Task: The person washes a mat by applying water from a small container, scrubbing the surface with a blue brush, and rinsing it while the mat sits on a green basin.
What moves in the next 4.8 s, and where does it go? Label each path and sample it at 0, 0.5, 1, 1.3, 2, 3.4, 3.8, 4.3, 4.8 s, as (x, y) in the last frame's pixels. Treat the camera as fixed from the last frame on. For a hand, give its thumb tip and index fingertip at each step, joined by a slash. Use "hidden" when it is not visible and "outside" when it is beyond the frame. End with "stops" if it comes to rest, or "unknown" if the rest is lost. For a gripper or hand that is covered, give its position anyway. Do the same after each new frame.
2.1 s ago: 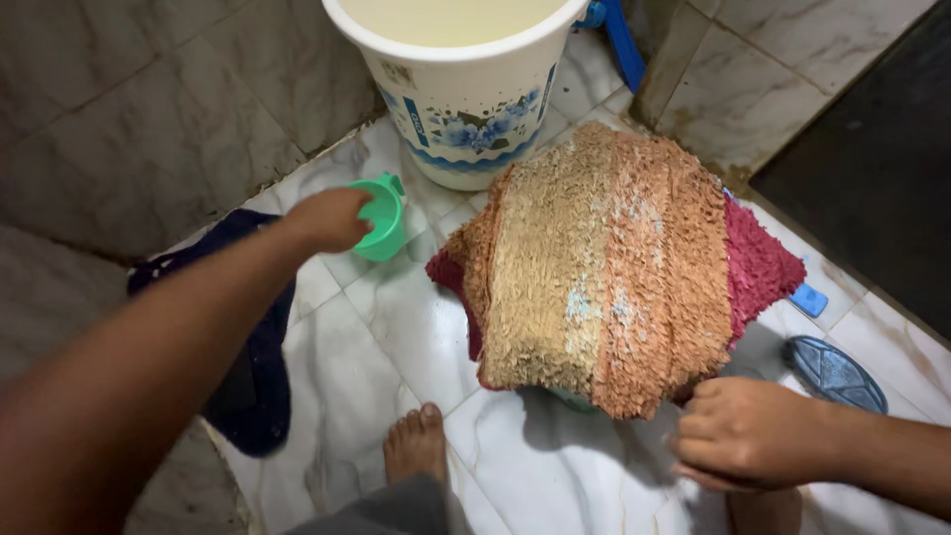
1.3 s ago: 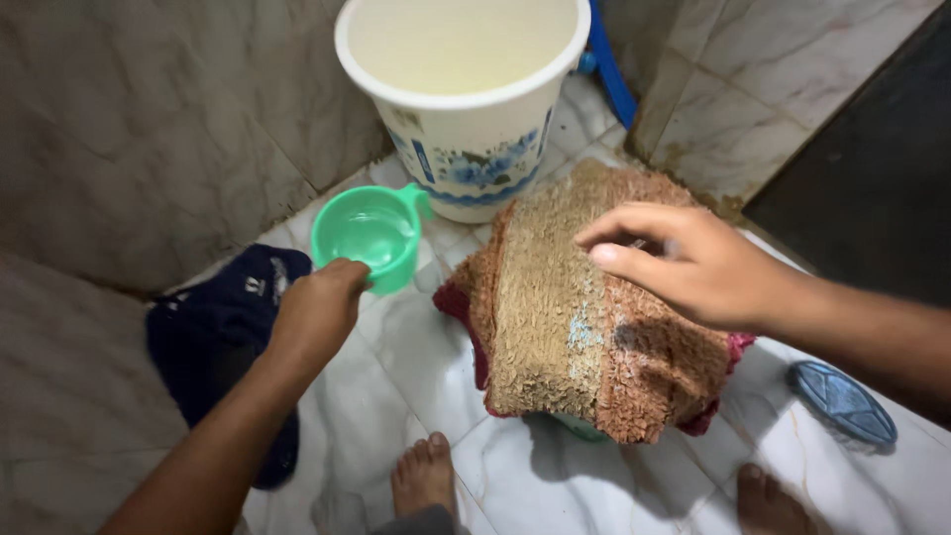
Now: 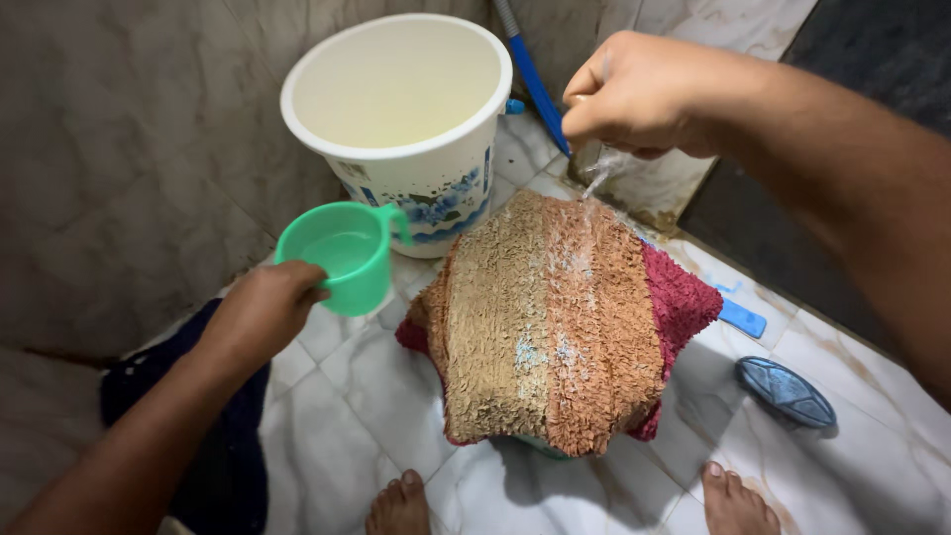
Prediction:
green plastic mug: (339, 257) (322, 282) (323, 291) (340, 299) (323, 287) stops
blue oval scrub brush: (786, 392) (786, 392) (786, 392) (786, 392) (780, 354) (529, 392) (624, 221) (531, 388) (687, 274)
left hand: (322, 292)/(320, 286) (326, 308)/(325, 303) (328, 319)/(329, 316) (348, 307)/(336, 273) (450, 315)/(435, 244) (470, 346)/(483, 257) stops
right hand: (574, 136)/(600, 137) (554, 233)/(545, 233) (571, 246)/(541, 223) (706, 235)/(694, 211) (772, 382)/(789, 329) (569, 425)/(509, 345) (621, 248)/(632, 185) (568, 432)/(513, 348) (666, 268)/(666, 251)

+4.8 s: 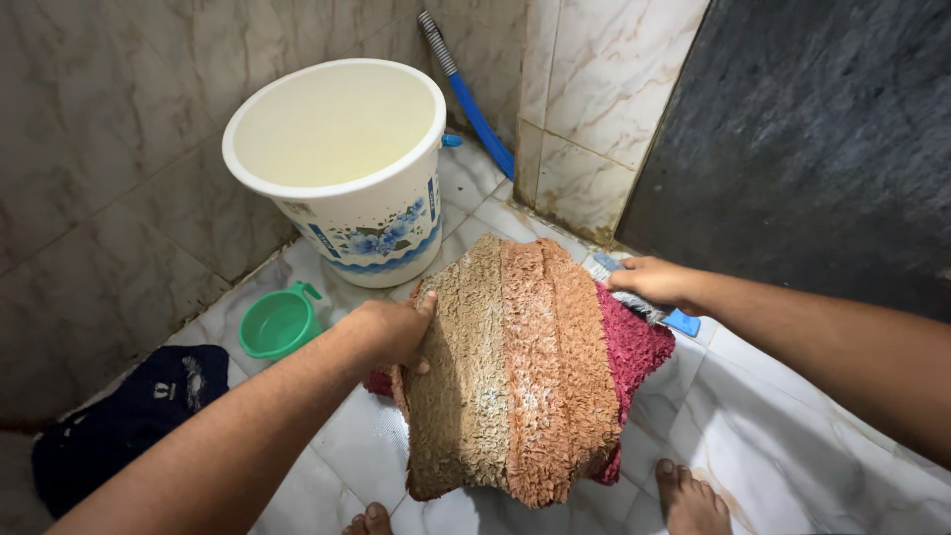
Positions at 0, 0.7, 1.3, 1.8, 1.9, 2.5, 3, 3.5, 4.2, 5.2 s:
blue oval scrub brush: (624, 287) (505, 419) (532, 271) (456, 473) (468, 435) (487, 348) (506, 361) (512, 347) (550, 320) (515, 374)
left hand: (423, 376)/(430, 286) (422, 372)/(431, 284) (426, 377)/(434, 288) (425, 377)/(435, 288) (424, 377)/(435, 287) (423, 373)/(426, 324) (446, 382)/(457, 343) (443, 399)/(458, 341) (435, 386)/(454, 345) (437, 397)/(450, 330)
right hand: (605, 283)/(606, 266) (541, 452)/(481, 393) (540, 298)/(531, 236) (508, 501)/(427, 460) (515, 462)/(441, 417) (517, 381)/(496, 307) (546, 387)/(492, 328) (531, 380)/(505, 315) (587, 345)/(540, 278) (552, 402)/(492, 342)

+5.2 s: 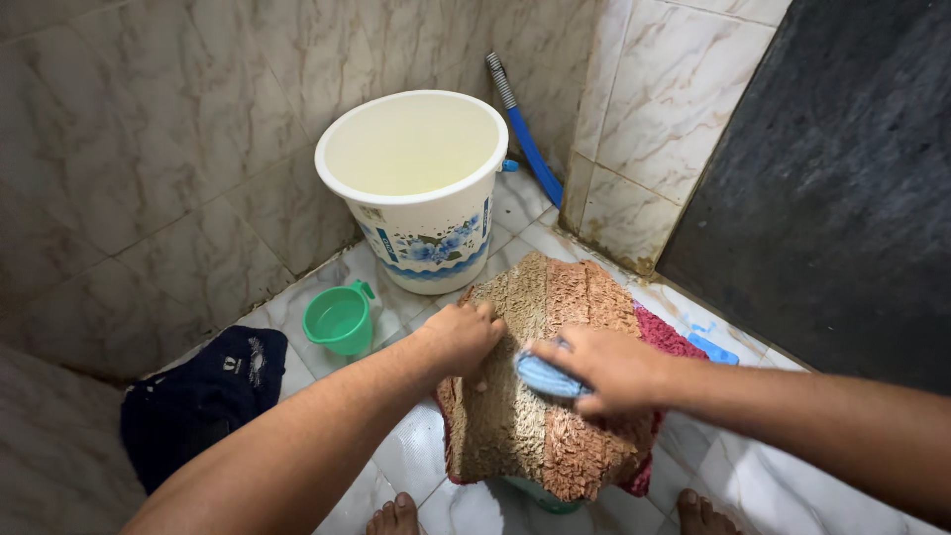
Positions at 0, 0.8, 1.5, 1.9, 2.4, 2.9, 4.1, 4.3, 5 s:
blue oval scrub brush: (553, 373) (521, 463) (594, 298) (530, 462) (614, 293) (534, 442) (583, 326) (577, 345) (600, 303)
left hand: (475, 393)/(491, 333) (472, 394)/(493, 331) (473, 393)/(494, 329) (471, 393)/(493, 328) (471, 394)/(491, 331) (474, 392)/(491, 331) outside/(794, 525) outside (507, 323)/(502, 288)
right hand: (583, 407)/(531, 345) (560, 499)/(489, 442) (596, 335)/(588, 274) (568, 497)/(498, 447) (618, 326)/(608, 270) (576, 474)/(505, 432) (605, 366)/(566, 310) (598, 384)/(568, 326) (610, 340)/(598, 279)

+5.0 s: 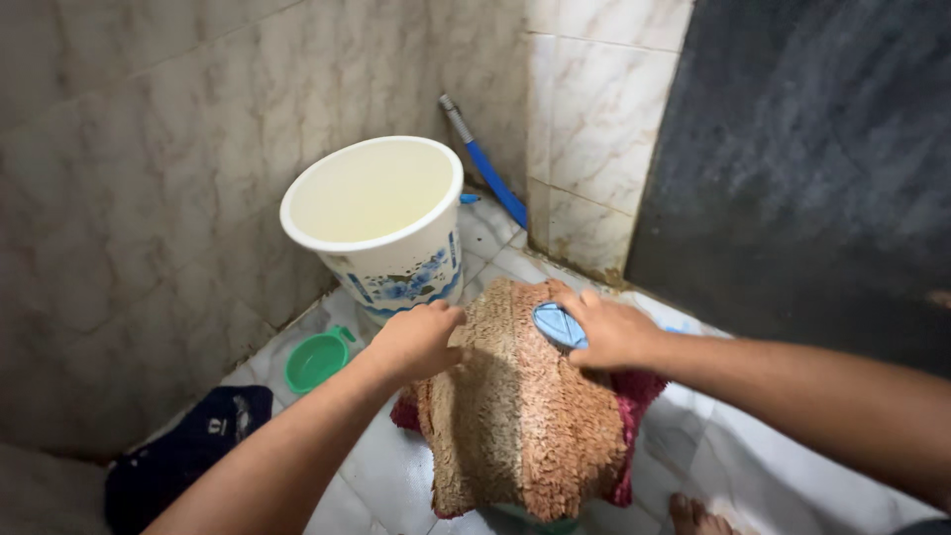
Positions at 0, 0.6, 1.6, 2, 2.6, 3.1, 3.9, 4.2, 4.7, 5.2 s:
blue oval scrub brush: (560, 327) (498, 432) (509, 466) (584, 300) (501, 502) (561, 314) (561, 354) (564, 345) (548, 443) (563, 387)
left hand: (470, 358)/(464, 324) (445, 418)/(448, 368) (442, 422)/(451, 363) (440, 425)/(446, 368) (442, 420)/(451, 362) stops
right hand: (574, 362)/(556, 303) (533, 456)/(484, 407) (552, 493)/(491, 445) (595, 329)/(589, 278) outside/(483, 486) (568, 343)/(561, 291) (586, 383)/(540, 335) (581, 377)/(546, 320) (587, 471)/(525, 432) (587, 426)/(543, 364)

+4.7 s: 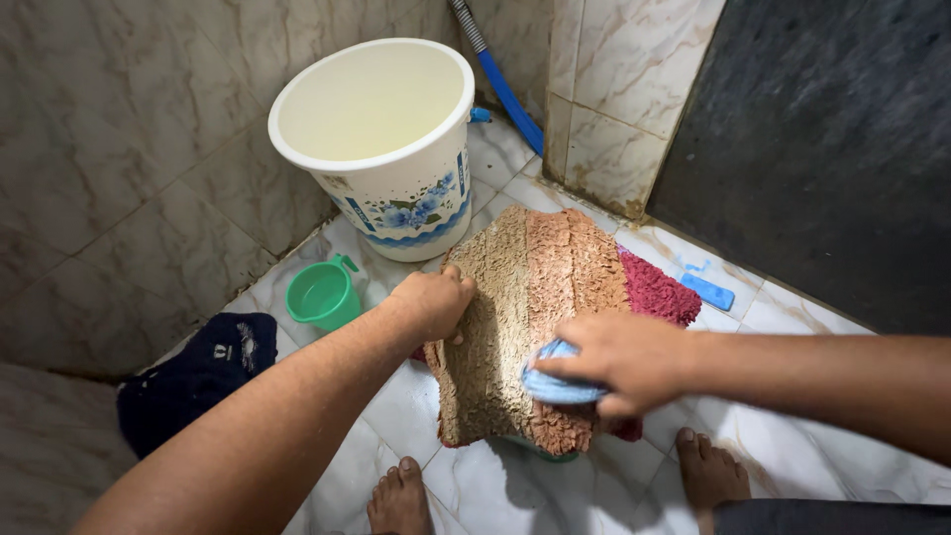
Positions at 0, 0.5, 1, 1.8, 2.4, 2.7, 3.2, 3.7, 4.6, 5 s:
blue oval scrub brush: (565, 376) (583, 321) (587, 337) (541, 446) (570, 204) (513, 256) (497, 242) (479, 220) (524, 217) (497, 263)
left hand: (454, 346)/(462, 291) (454, 346)/(463, 292) (454, 347)/(461, 294) (454, 347)/(460, 295) (459, 342)/(462, 302) (460, 348)/(455, 308) (465, 351)/(434, 330) (460, 347)/(434, 342) (405, 341)/(399, 325) (407, 340)/(399, 328)
right hand: (604, 404)/(541, 364) (606, 361)/(563, 297) (619, 376)/(561, 322) (585, 471)/(508, 436) (572, 233)/(567, 184) (528, 287)/(507, 234) (516, 269)/(481, 221) (487, 247)/(476, 204) (537, 246)/(528, 195) (511, 289)/(498, 241)

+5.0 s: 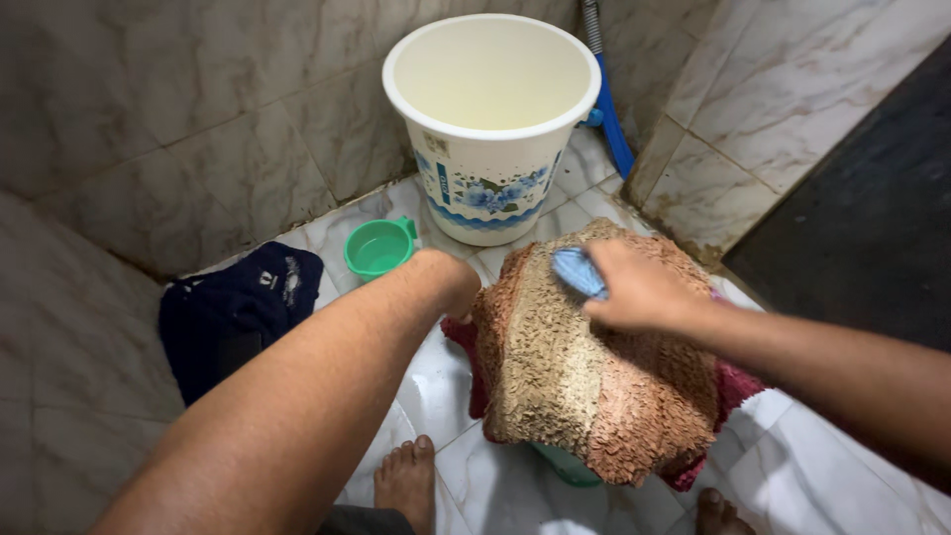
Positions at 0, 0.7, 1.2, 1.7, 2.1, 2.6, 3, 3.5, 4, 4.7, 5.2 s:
blue oval scrub brush: (581, 273) (650, 320) (607, 364) (655, 344) (671, 339) (639, 511) (746, 323) (628, 404) (657, 396) (588, 399) (678, 374)
left hand: (461, 325)/(454, 310) (522, 366)/(524, 273) (516, 368)/(524, 268) (518, 364)/(525, 267) (513, 364)/(523, 273) (511, 364)/(523, 269) (514, 365)/(515, 288) (510, 363)/(518, 276) (510, 364)/(524, 269) (507, 365)/(519, 270) (516, 367)/(530, 269)
right hand: (589, 305)/(587, 252) (672, 363)/(628, 293) (623, 409)/(590, 336) (681, 391)/(633, 325) (685, 382)/(655, 309) (676, 530)/(617, 513) (764, 367)/(723, 294) (651, 455)/(608, 375) (685, 440)/(628, 376) (628, 439)/(565, 378) (710, 416)/(640, 355)

